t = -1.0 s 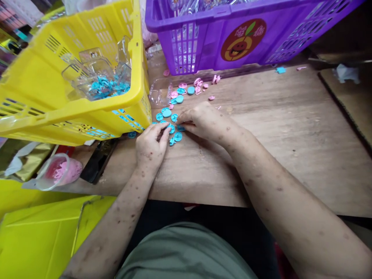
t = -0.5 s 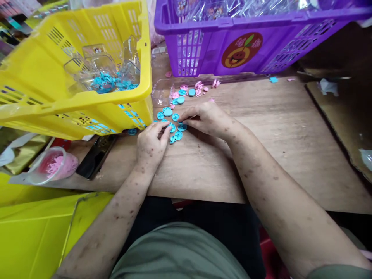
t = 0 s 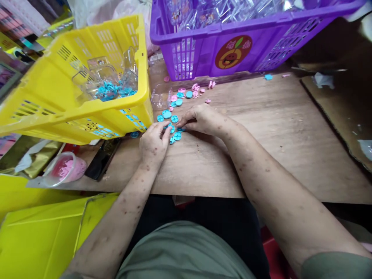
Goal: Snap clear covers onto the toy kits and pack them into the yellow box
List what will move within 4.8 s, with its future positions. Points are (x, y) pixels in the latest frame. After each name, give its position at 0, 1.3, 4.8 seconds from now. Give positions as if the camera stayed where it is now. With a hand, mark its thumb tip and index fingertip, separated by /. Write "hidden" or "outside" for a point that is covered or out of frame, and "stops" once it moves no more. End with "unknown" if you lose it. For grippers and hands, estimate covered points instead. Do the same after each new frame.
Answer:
left hand: (170, 128)/(171, 124) (170, 131)/(173, 127) (200, 164)/(195, 163)

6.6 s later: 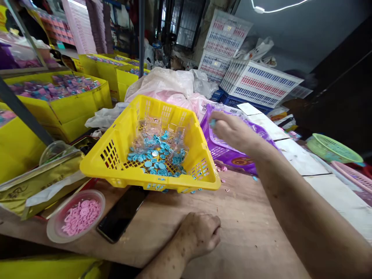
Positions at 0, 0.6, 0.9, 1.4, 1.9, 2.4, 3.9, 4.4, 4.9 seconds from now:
handful of blue plastic wheels: (213, 123) (220, 175) (213, 182) (199, 202) stops
left hand: (216, 236)/(217, 234) (208, 204)/(209, 184) (200, 198)/(200, 189) (197, 216)/(201, 214) (210, 223)/(211, 217) (196, 214)/(194, 213) (194, 215)/(190, 220) stops
right hand: (212, 128)/(210, 132) (224, 176)/(220, 180) (222, 181)/(220, 188) (223, 212)/(227, 224) (217, 216)/(209, 220) (211, 195)/(209, 191) (202, 207)/(200, 204) unknown

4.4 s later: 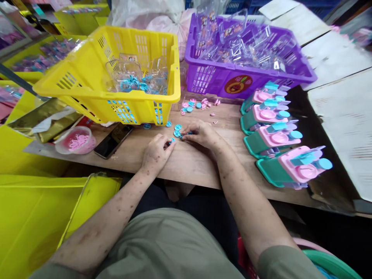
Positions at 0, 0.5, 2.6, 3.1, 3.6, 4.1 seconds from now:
pink and teal toy kit: (291, 167) (291, 167) (290, 171) (237, 161) (196, 152) (196, 155)

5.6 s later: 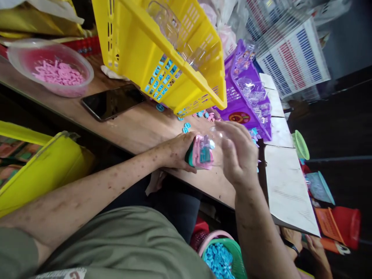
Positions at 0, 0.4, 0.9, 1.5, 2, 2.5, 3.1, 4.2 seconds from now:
pink and teal toy kit: (201, 153) (198, 152) (195, 149) (191, 146) (166, 121) stops
pink and teal toy kit: (246, 165) (246, 165) (246, 165) (246, 165) (238, 174) (206, 168) (207, 169) (211, 163)
clear plastic cover: (217, 144) (203, 149) (207, 150) (198, 141) (171, 109) stops
clear plastic cover: hidden hidden hidden hidden hidden (242, 91) (268, 111) (221, 161)
right hand: (226, 139)/(214, 122) (209, 143)/(204, 127) (207, 144)/(201, 129) (208, 136)/(213, 114) (227, 178)/(254, 159) (246, 88)/(249, 85) (296, 94)/(284, 84) (226, 153)/(218, 142)

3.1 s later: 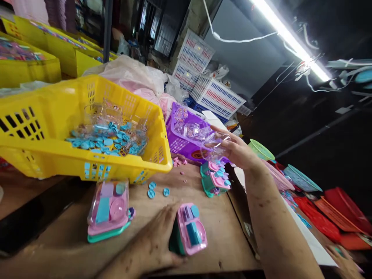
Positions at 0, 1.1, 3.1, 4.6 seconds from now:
pink and teal toy kit: (188, 229) (187, 227) (135, 214) (135, 217)
pink and teal toy kit: (216, 181) (216, 181) (221, 186) (197, 233)
clear plastic cover: (214, 146) (194, 224) (138, 203) (136, 208)
left hand: (180, 260)/(183, 203) (184, 259)/(186, 201) (164, 259)/(183, 241) (197, 268)/(194, 208)
right hand: (216, 141)/(208, 130) (185, 220)/(178, 204) (215, 180)/(230, 166) (213, 129)/(216, 132)

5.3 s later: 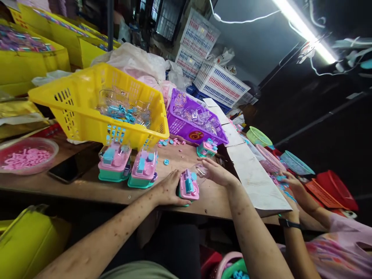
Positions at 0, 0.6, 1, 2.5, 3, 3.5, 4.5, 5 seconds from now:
pink and teal toy kit: (188, 186) (190, 185) (192, 184) (193, 187) (192, 187) (193, 187) (186, 174) (168, 172)
clear plastic cover: (201, 168) (197, 174) (192, 179) (193, 181) (193, 182) (194, 181) (187, 169) (170, 163)
left hand: (190, 205)/(189, 172) (190, 205)/(188, 171) (192, 204)/(190, 173) (191, 205)/(187, 176) (191, 206)/(187, 176) (191, 205)/(187, 176) (180, 187)/(192, 170) (166, 166)/(174, 160)
right hand: (200, 161)/(198, 160) (199, 159)/(196, 162) (181, 173)/(181, 163) (186, 175)/(180, 169) (184, 177)/(180, 172) (185, 177)/(182, 172) (188, 170)/(191, 158) (206, 142)/(225, 143)

